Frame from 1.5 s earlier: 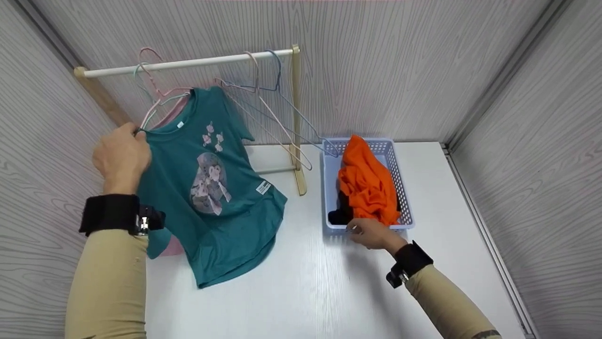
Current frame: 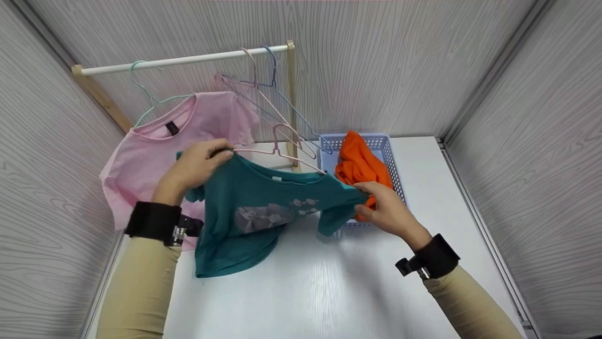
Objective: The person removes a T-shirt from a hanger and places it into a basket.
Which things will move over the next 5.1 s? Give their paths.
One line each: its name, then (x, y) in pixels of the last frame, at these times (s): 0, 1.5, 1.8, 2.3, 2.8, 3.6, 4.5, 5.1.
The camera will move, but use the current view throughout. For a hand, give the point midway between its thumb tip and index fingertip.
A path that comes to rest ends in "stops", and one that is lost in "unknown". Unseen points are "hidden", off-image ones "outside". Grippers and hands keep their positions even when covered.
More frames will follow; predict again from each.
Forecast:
teal printed T-shirt: (259, 209) (294, 225) (296, 224) (295, 226) (293, 230) (293, 235) (290, 243) (287, 249)
pink wire hanger: (277, 154) (293, 176) (283, 180) (279, 182) (289, 175) (315, 161) (289, 144) (284, 145)
left hand: (230, 149) (284, 173) (274, 178) (269, 180) (281, 177) (310, 163) (286, 145) (281, 140)
right hand: (348, 194) (369, 197) (373, 203) (373, 207) (351, 207) (304, 216) (292, 262) (288, 257)

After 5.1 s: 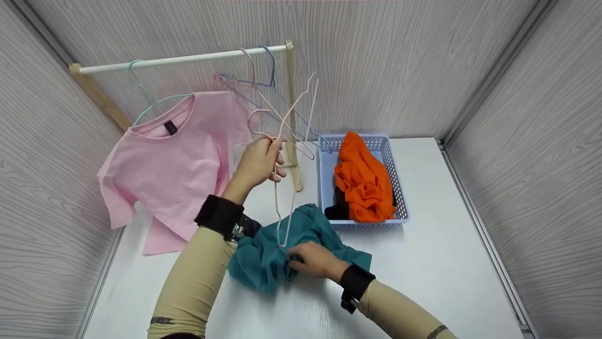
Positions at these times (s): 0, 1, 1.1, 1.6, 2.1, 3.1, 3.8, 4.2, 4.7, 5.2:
teal printed T-shirt: (284, 250) (279, 256) (279, 256) (279, 256) (279, 256) (279, 256) (280, 258) (287, 265) (312, 255) (347, 179)
pink wire hanger: (282, 145) (246, 164) (240, 168) (221, 164) (237, 106) (250, 100) stops
left hand: (278, 140) (238, 166) (233, 170) (221, 164) (236, 102) unknown
right hand: (285, 258) (306, 248) (307, 248) (313, 248) (316, 247) (310, 246) (283, 264) (300, 263) (320, 230) (353, 161)

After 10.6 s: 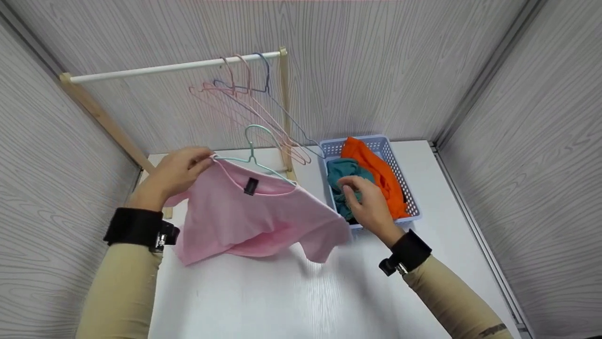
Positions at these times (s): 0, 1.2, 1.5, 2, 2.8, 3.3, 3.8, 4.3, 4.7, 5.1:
pink T-shirt: (252, 215) (275, 222) (275, 224) (280, 223) (280, 228) (279, 234) (270, 248) (274, 252) stops
mint green wire hanger: (252, 161) (279, 175) (266, 176) (257, 176) (266, 174) (287, 167) (291, 166) (235, 181) (212, 170) (218, 143)
left hand: (209, 156) (268, 172) (256, 174) (247, 177) (257, 176) (278, 172) (282, 169) (227, 181) (214, 165) (219, 129)
right hand: (336, 181) (328, 191) (339, 193) (346, 194) (334, 202) (306, 215) (296, 244) (320, 233) (329, 233) (332, 233)

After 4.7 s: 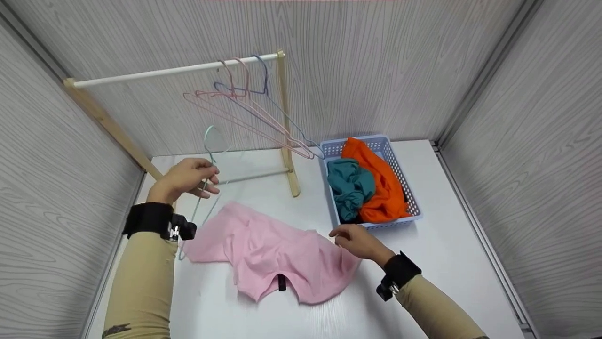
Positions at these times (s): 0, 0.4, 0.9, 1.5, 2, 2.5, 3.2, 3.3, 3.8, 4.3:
pink T-shirt: (276, 253) (276, 253) (276, 253) (276, 253) (276, 253) (276, 253) (276, 253) (276, 253) (292, 253) (292, 254)
mint green wire hanger: (213, 171) (217, 145) (211, 110) (220, 110) (205, 100) (211, 109) (217, 108) stops
left hand: (214, 167) (219, 131) (211, 95) (217, 96) (206, 87) (213, 99) (218, 147) (224, 162) (232, 191) (236, 200)
right hand: (329, 233) (332, 234) (331, 234) (326, 239) (324, 243) (324, 245) (292, 236) (281, 247) (314, 246) (294, 250)

